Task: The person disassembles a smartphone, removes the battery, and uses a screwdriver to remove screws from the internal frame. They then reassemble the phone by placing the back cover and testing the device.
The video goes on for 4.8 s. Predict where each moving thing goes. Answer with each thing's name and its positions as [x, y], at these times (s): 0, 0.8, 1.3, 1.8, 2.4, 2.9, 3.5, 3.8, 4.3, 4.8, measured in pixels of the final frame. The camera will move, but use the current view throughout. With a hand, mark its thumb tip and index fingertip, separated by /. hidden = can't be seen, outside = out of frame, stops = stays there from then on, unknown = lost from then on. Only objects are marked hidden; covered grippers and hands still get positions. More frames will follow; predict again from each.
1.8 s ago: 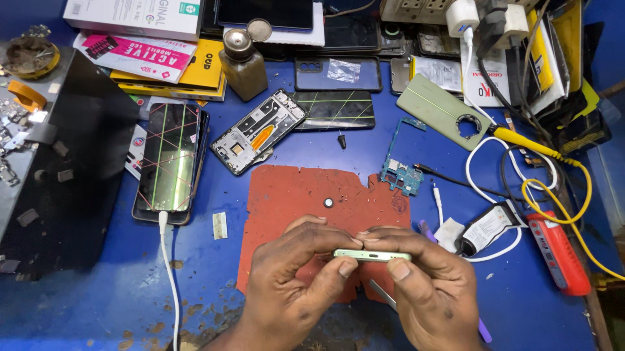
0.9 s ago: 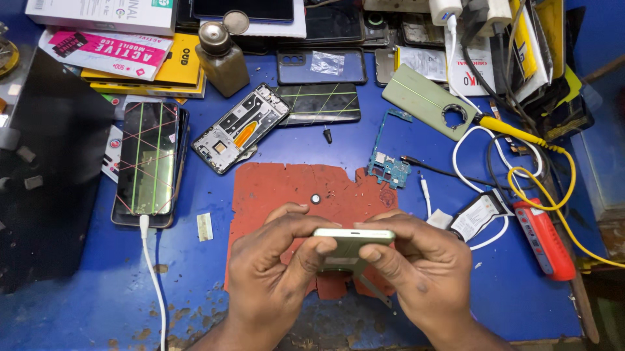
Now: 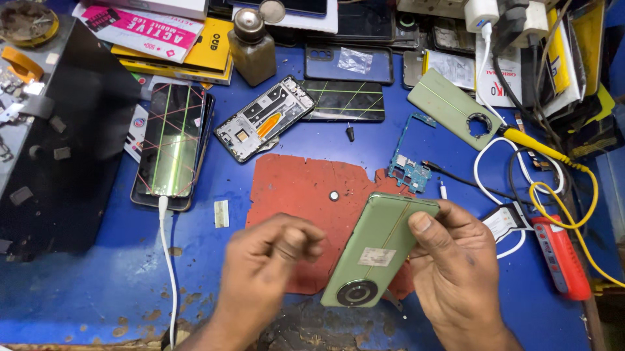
green smartphone with round camera: [377, 251] [363, 268] [379, 252] [376, 257] [383, 228] [363, 232] [360, 255] [376, 234] [357, 233] [348, 242]
left hand: [308, 238]/[320, 236] [321, 271]/[330, 244] [296, 260]/[309, 244] [296, 261]/[306, 258] [255, 229]/[273, 234] [289, 253]/[299, 244] [291, 211]/[266, 249] [212, 197]/[225, 189] [312, 255]/[281, 180] [299, 241]/[295, 192]
right hand: [422, 219]/[414, 211] [395, 253]/[391, 244] [428, 247]/[425, 233] [423, 247]/[421, 237] [424, 223]/[404, 213] [417, 234]/[408, 219] [408, 266]/[414, 251] [425, 240]/[418, 227] [383, 257]/[368, 221] [379, 272]/[372, 227]

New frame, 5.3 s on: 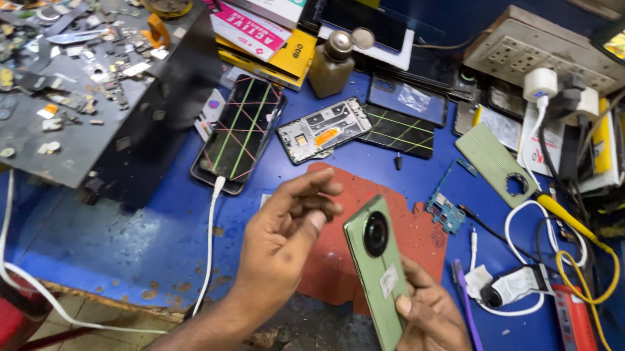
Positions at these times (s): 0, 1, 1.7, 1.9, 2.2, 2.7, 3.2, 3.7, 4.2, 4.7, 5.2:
green smartphone with round camera: [380, 273] [376, 287] [373, 281] [374, 277] [370, 277] [367, 281] [358, 290] [363, 288] stops
left hand: [327, 218]/[334, 176] [351, 281]/[358, 258] [350, 279]/[360, 261] [356, 271]/[358, 259] [355, 265]/[360, 257] [354, 267]/[359, 258] [345, 276]/[349, 266] [351, 276]/[355, 266] stops
right hand: [404, 303]/[387, 253] [396, 319]/[393, 280] [395, 307]/[401, 270] [394, 303]/[399, 265] [393, 300]/[391, 266] [389, 304]/[387, 268] [379, 310]/[379, 277] [383, 310]/[383, 275] stops

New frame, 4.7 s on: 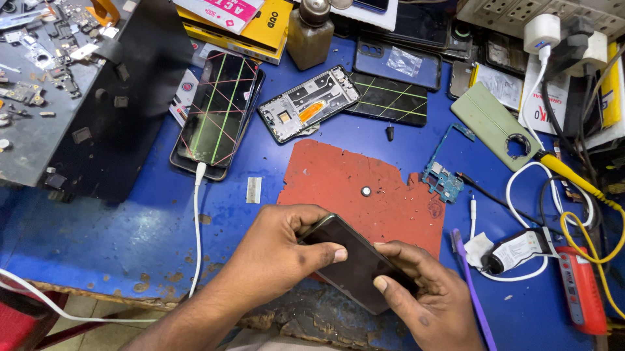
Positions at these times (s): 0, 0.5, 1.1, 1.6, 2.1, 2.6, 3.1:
green smartphone with round camera: [357, 264] [357, 264] [356, 263] [356, 262] [356, 244] [362, 241] [392, 270]
left hand: [342, 253]/[347, 242] [341, 252]/[346, 241] [342, 250]/[346, 239] [342, 248]/[348, 238] [351, 224]/[350, 194] [357, 231]/[359, 208] [373, 276]/[390, 251]
right hand: [382, 283]/[380, 249] [380, 282]/[378, 250] [379, 281]/[378, 248] [379, 280]/[379, 247] [381, 269]/[387, 223] [379, 265]/[383, 228] [403, 276]/[405, 252]

